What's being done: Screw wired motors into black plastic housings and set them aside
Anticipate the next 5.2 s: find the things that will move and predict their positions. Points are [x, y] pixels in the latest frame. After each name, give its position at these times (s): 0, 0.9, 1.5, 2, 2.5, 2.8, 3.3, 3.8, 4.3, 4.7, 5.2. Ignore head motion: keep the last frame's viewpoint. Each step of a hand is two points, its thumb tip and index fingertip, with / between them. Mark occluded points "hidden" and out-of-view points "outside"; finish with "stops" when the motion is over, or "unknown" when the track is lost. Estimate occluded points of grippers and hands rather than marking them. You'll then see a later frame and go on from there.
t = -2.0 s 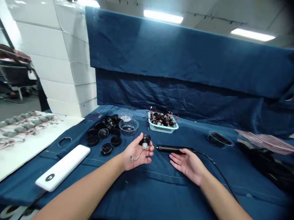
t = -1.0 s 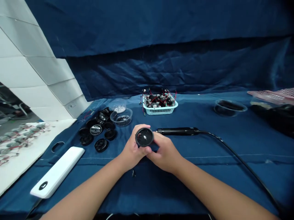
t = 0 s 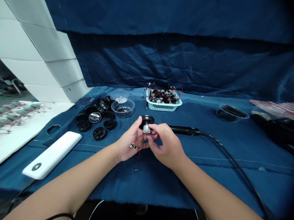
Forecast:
black housing with wired motor fitted: [147, 124] [162, 109] [159, 86] hidden hidden hidden hidden hidden hidden hidden hidden
left hand: [141, 116]/[147, 140] [134, 113]/[139, 119] [141, 117]/[142, 123] [144, 119]/[144, 123] [145, 122]/[144, 123] [110, 124]/[112, 121] outside outside outside outside outside
right hand: [151, 137]/[147, 127] [166, 108]/[167, 106] [158, 83]/[163, 85] [156, 85]/[158, 86] [144, 137]/[144, 136] [139, 141]/[138, 142] [139, 141]/[138, 146] stops

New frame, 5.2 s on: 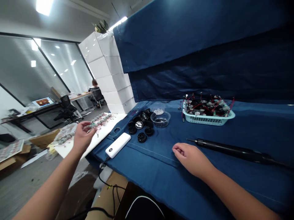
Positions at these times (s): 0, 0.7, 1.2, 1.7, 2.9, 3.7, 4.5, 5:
silver motor with red and black wires: [87, 128] [181, 143] [182, 141] [181, 138] [178, 135] [193, 158] [190, 154] [187, 151]
left hand: [97, 127]/[92, 122] [183, 148]/[185, 140] [185, 147]/[185, 136] [187, 143]/[179, 131] [183, 139]/[181, 140] [191, 163]/[188, 157] [190, 159]/[187, 153] [189, 156]/[188, 153]
right hand: [176, 151]/[174, 155] [183, 142]/[183, 142] [187, 140]/[188, 143] [192, 142]/[194, 147] [182, 136]/[183, 137] unknown

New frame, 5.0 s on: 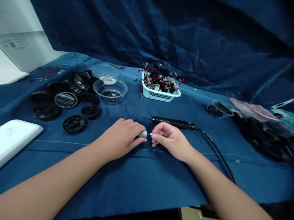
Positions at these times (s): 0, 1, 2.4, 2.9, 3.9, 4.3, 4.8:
silver motor with red and black wires: [143, 134] [147, 133] [147, 134] [149, 136] [148, 134] [150, 137] [151, 138]
small white plastic shaft piece: [151, 134] [153, 132] hidden hidden hidden hidden [159, 139]
left hand: [145, 140]/[143, 135] [149, 140]/[143, 138] [149, 139]/[142, 137] [151, 142]/[146, 141] [150, 139]/[146, 139] [152, 143]/[149, 142] [153, 145]/[151, 146]
right hand: [151, 135]/[153, 134] [155, 135]/[151, 135] [152, 137]/[152, 135] [154, 132]/[159, 145] [153, 139]/[154, 139] [155, 143]/[157, 152] [156, 142]/[155, 149]

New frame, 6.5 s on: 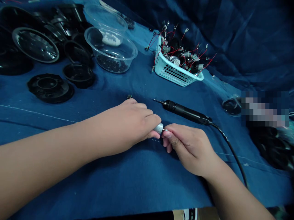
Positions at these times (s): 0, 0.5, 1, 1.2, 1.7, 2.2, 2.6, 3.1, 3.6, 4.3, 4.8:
silver motor with red and black wires: [158, 128] [161, 128] [161, 118] [165, 117] [165, 122] [163, 131] [168, 131] [168, 131] [166, 132] [165, 130] [171, 125]
left hand: [159, 136]/[149, 131] [159, 132]/[149, 128] [164, 120]/[170, 124] [168, 121]/[184, 124] [159, 130]/[162, 124] [156, 138]/[152, 133] [159, 136]/[161, 132] [160, 136]/[159, 135] [159, 136]/[154, 139] [159, 136]/[153, 137] [162, 131]/[157, 134]
right hand: [165, 135]/[165, 145] [165, 130]/[162, 145] [164, 133]/[158, 122] [167, 127]/[163, 120] [160, 130]/[161, 124] [152, 134]/[171, 140] [157, 132]/[170, 137] [158, 129]/[175, 140] [156, 130]/[170, 141] [156, 128]/[167, 141] [174, 116]/[179, 135]

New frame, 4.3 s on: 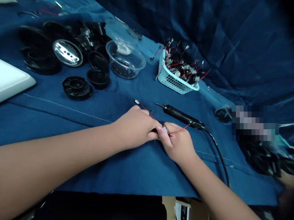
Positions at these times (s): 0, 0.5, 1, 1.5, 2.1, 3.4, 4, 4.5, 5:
silver motor with red and black wires: [165, 130] [171, 126] [169, 126] [165, 114] [165, 117] [165, 125] [160, 123] hidden hidden
round black plastic housing: [98, 79] [98, 79] [98, 79] [98, 79] hidden [160, 120] [168, 118] [177, 143] [175, 139]
small white plastic shaft piece: hidden [165, 128] [164, 128] [162, 121] [159, 112] hidden hidden [168, 139] [167, 136]
left hand: [160, 135]/[154, 136] [163, 130]/[158, 133] [162, 130]/[155, 135] [163, 110]/[151, 119] [143, 89]/[130, 86] [161, 102]/[151, 116] [176, 120]/[155, 112] [196, 163]/[181, 131] [192, 168]/[191, 133]
right hand: [157, 128]/[166, 139] [173, 118]/[176, 135] [173, 118]/[173, 134] [171, 131]/[162, 144] [167, 122]/[166, 117] [164, 133]/[168, 122] [160, 131]/[159, 122] [158, 134]/[161, 139] [154, 144]/[155, 146]

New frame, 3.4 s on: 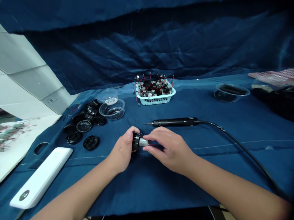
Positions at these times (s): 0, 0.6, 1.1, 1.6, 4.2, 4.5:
round black plastic housing: [136, 142] [135, 139] [149, 153] [149, 151] [155, 162] [100, 118]
small white plastic shaft piece: hidden hidden [148, 152] [148, 150] [155, 160] [102, 118]
left hand: [131, 130]/[140, 138] [143, 137]/[137, 136] [166, 163]/[151, 142] [166, 169]/[159, 141] [170, 188]/[166, 147] [123, 126]/[112, 107]
right hand: [145, 149]/[144, 140] [147, 148]/[143, 141] [144, 151]/[150, 153] [145, 160]/[147, 162] unknown

